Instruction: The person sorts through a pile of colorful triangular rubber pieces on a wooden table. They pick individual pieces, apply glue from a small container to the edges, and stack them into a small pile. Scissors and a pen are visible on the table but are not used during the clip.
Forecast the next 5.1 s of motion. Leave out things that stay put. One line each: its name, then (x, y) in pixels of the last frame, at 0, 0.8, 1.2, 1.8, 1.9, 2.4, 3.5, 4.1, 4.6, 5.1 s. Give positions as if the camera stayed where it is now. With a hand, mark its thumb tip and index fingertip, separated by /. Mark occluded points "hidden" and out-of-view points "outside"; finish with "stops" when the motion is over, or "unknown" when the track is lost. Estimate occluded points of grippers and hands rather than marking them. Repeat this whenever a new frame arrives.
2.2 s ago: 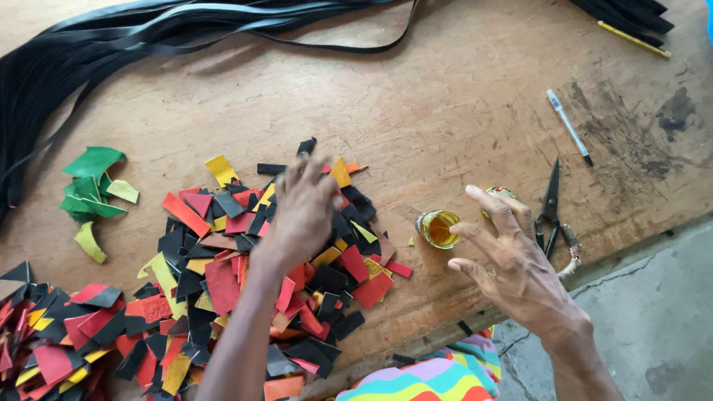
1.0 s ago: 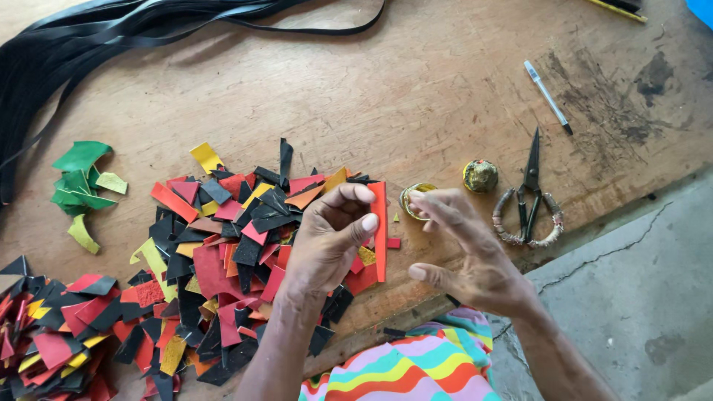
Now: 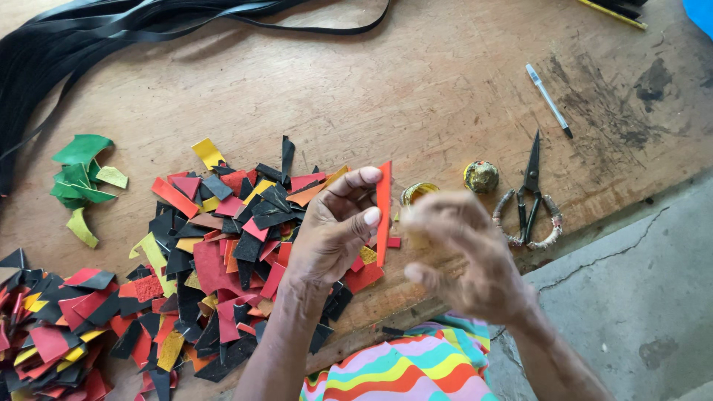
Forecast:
long red tapered rubber piece: (384, 212) (374, 207) (372, 209) (378, 212) (380, 213) (385, 227) (389, 223) (380, 222) (378, 214) (359, 183)
left hand: (375, 215)/(379, 177) (368, 217)/(364, 181) (368, 220)/(364, 184) (371, 221)/(369, 185) (373, 224)/(372, 186) (377, 237)/(382, 192) (386, 229)/(374, 173) (374, 222)/(378, 177) (370, 214)/(375, 173) (354, 184)/(350, 153)
right hand: (402, 273)/(403, 215) (438, 233)/(424, 199) (433, 234)/(416, 198) (459, 235)/(459, 218) (458, 230)/(474, 194) (408, 283)/(400, 187) (413, 220)/(445, 156) (399, 236)/(394, 186) (398, 224)/(391, 177) (390, 274)/(364, 254)

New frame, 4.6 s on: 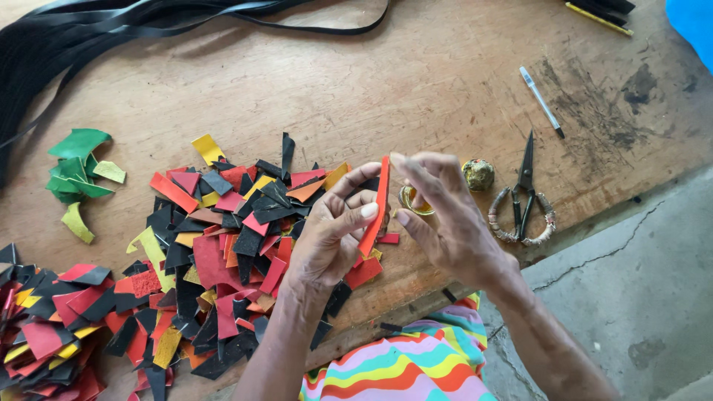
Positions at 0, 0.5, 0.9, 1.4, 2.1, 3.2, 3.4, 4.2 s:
long red tapered rubber piece: (379, 207) (360, 177) (389, 97) (409, 73) (404, 85) stops
black rubber strip piece: (372, 178) (372, 178) (372, 178) (372, 178) (377, 177) (374, 209) (376, 209) (380, 212)
left hand: (371, 207)/(375, 168) (355, 178)/(350, 148) (388, 104)/(388, 92) (407, 80)/(414, 74) (358, 189)/(366, 179) (359, 206)/(360, 194) (361, 208)/(363, 195) (368, 217)/(371, 198)
right hand: (398, 217)/(393, 169) (391, 266)/(366, 246) (479, 206)/(487, 173) (491, 188)/(503, 155) (438, 239)/(432, 198) (440, 246)/(431, 208) (443, 253)/(434, 218) (399, 245)/(417, 179)

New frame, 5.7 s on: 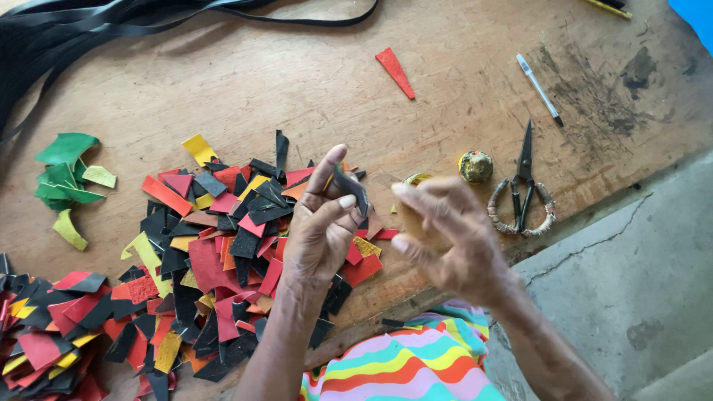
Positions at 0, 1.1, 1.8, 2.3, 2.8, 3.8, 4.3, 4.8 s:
black rubber strip piece: (352, 192) (357, 205) (366, 213) (364, 206) (357, 197) (410, 74) (407, 78) (397, 76)
left hand: (349, 202)/(341, 157) (353, 206)/(348, 185) (360, 210)/(362, 188) (356, 206)/(358, 186) (351, 201)/(356, 179) (415, 72)/(421, 67) (411, 76)/(421, 72) (379, 110)/(384, 111)
right hand: (392, 246)/(394, 192) (445, 233)/(435, 203) (388, 271)/(376, 188) (394, 267)/(380, 221) (388, 274)/(369, 252) (551, 160)/(595, 117) (546, 157)/(582, 112) (439, 221)/(462, 137)

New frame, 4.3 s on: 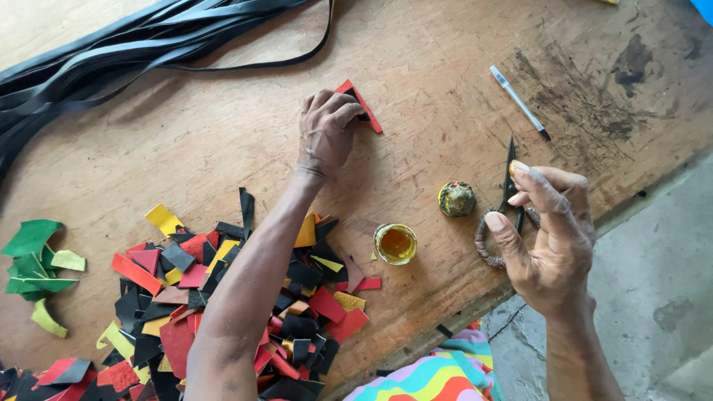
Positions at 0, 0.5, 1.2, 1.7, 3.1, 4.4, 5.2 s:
yellow triangular rubber piece: (305, 232) (305, 232) (305, 232) (297, 221) (325, 257) (330, 254) (327, 241)
left hand: (354, 117)/(362, 111) (322, 164)/(327, 164) (299, 255)/(287, 250) (285, 238)/(275, 215) (304, 288)/(305, 257) (307, 284)/(305, 247) (307, 270)/(296, 231)
right hand: (490, 213)/(517, 169) (398, 277)/(400, 199) (383, 273)/(367, 233) (390, 276)/(368, 235) (347, 389)/(315, 333) (344, 310)/(320, 272) (362, 344)/(331, 343)

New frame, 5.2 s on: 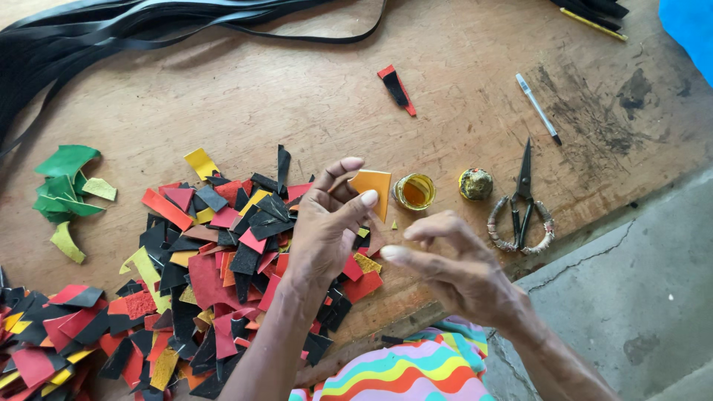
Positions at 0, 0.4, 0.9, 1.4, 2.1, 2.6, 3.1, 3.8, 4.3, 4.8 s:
yellow triangular rubber piece: (373, 190) (369, 159) (384, 99) (394, 87) (385, 92) stops
black triangular rubber piece: (356, 195) (356, 195) (356, 195) (356, 195) (356, 195) (350, 191) (350, 187) (351, 204) (364, 215) (366, 215)
left hand: (369, 196)/(359, 164) (371, 160)/(364, 146) (381, 107)/(387, 98) (386, 90)/(399, 83) (348, 112)/(352, 111) (344, 199)/(346, 177) (338, 188)/(334, 179) (342, 206)/(346, 191) (351, 218)/(356, 200) (354, 218)/(357, 198)
right hand: (413, 266)/(393, 253) (473, 205)/(476, 179) (491, 179)/(493, 154) (499, 176)/(504, 150) (445, 205)/(458, 155) (369, 276)/(340, 247) (405, 238)/(401, 196) (424, 226)/(419, 193) (383, 264)/(382, 190) (377, 269)/(373, 192)

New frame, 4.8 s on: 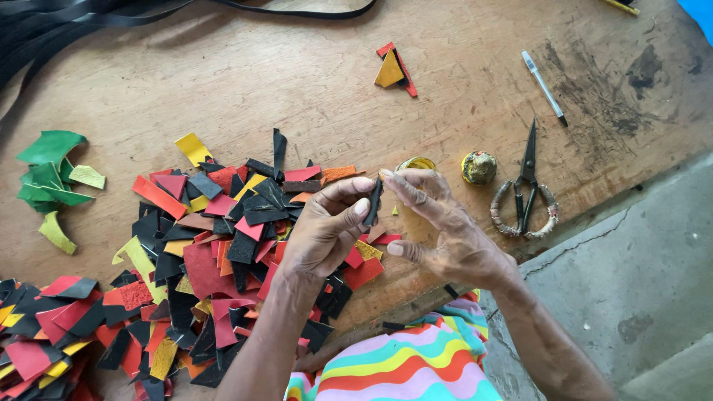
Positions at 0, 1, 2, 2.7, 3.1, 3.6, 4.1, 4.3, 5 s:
black triangular rubber piece: (373, 202) (372, 208) (364, 200) (362, 183) (363, 185) (378, 141) (376, 57) (400, 60) (401, 60)
left hand: (363, 205)/(366, 184) (363, 210)/(368, 173) (357, 198)/(360, 185) (356, 188)/(360, 173) (359, 182)/(360, 167) (372, 143)/(365, 127) (377, 61)/(375, 55) (393, 64)/(398, 58) (397, 77)/(406, 66)
right hand: (389, 259)/(385, 179) (418, 192)/(404, 136) (387, 246)/(378, 188) (387, 255)/(366, 223) (405, 235)/(395, 195) (461, 151)/(497, 79) (504, 162)/(544, 98) (500, 162)/(535, 103) (508, 163)/(531, 113)

